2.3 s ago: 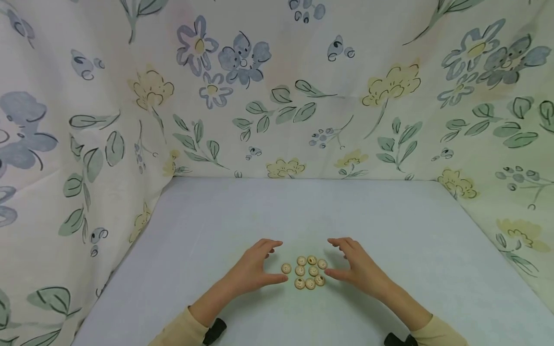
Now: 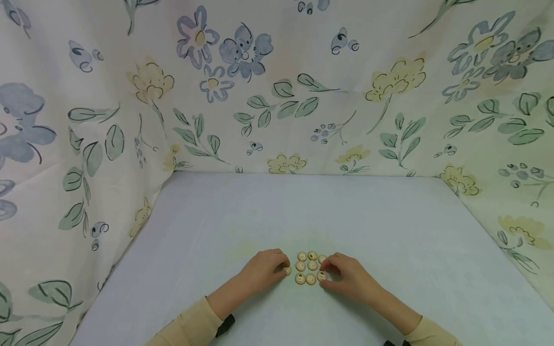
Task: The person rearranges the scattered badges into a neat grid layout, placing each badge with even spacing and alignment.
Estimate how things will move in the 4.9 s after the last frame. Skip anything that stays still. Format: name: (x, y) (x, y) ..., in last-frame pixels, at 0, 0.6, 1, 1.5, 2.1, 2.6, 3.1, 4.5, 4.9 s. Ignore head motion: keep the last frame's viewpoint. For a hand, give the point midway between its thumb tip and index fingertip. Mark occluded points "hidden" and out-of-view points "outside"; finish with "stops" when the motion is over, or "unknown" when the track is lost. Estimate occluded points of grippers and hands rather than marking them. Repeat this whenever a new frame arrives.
round wooden badge with dark mark: (321, 276) (321, 276) (322, 276) (313, 249) (292, 213) (283, 195) (277, 191) stops
right hand: (321, 279) (321, 279) (321, 278) (312, 252) (291, 216) (282, 196) (276, 192) (280, 192) (284, 195)

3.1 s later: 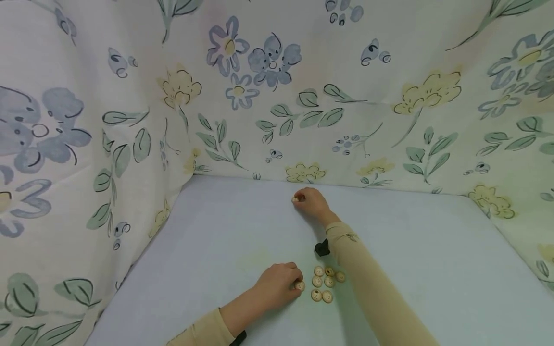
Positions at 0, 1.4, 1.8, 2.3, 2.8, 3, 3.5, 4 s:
right hand: (294, 201) (298, 201) (303, 204) (315, 222) (325, 243) (330, 249) (334, 262) (334, 271)

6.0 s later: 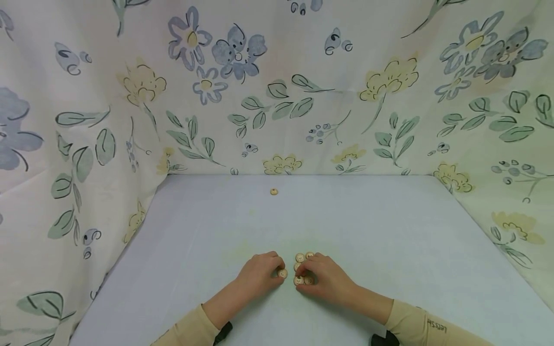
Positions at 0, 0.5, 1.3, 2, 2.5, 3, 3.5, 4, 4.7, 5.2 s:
round wooden badge with dark mark: (299, 281) (298, 281) (301, 272) (305, 234) (306, 213) (302, 201) (300, 196) stops
right hand: (297, 285) (296, 285) (300, 276) (303, 237) (305, 213) (302, 202) (300, 196) stops

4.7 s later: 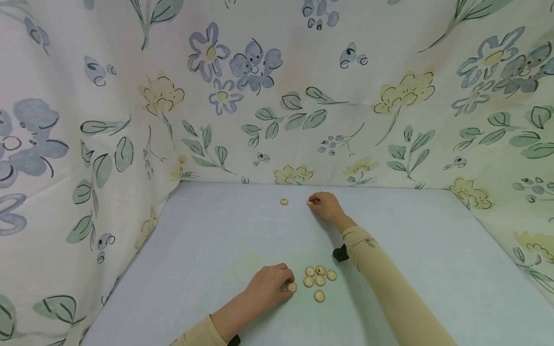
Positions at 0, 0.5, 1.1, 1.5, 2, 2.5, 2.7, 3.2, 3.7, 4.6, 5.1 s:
right hand: (309, 203) (310, 203) (310, 203) (315, 204) (325, 213) (326, 231) (326, 237) (326, 252) (325, 265) (321, 272) (321, 273)

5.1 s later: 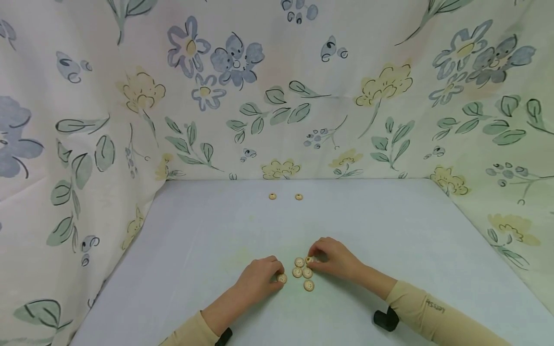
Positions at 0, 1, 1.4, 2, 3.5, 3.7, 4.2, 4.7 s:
round wooden badge with dark and yellow mark: (310, 259) (308, 259) (309, 257) (318, 238) (326, 199) (323, 197) stops
right hand: (309, 264) (308, 263) (309, 262) (318, 242) (326, 200) stops

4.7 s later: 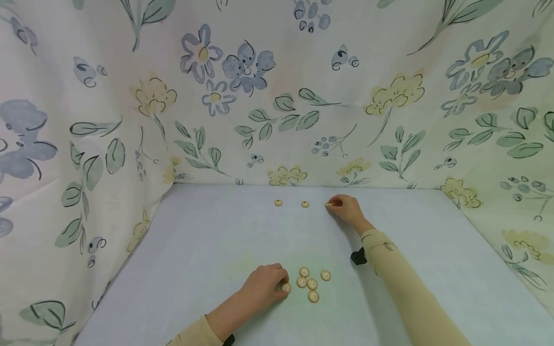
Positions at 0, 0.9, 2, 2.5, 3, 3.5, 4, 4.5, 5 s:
right hand: (329, 206) (330, 206) (336, 230) (335, 250) (330, 268) (328, 278) stops

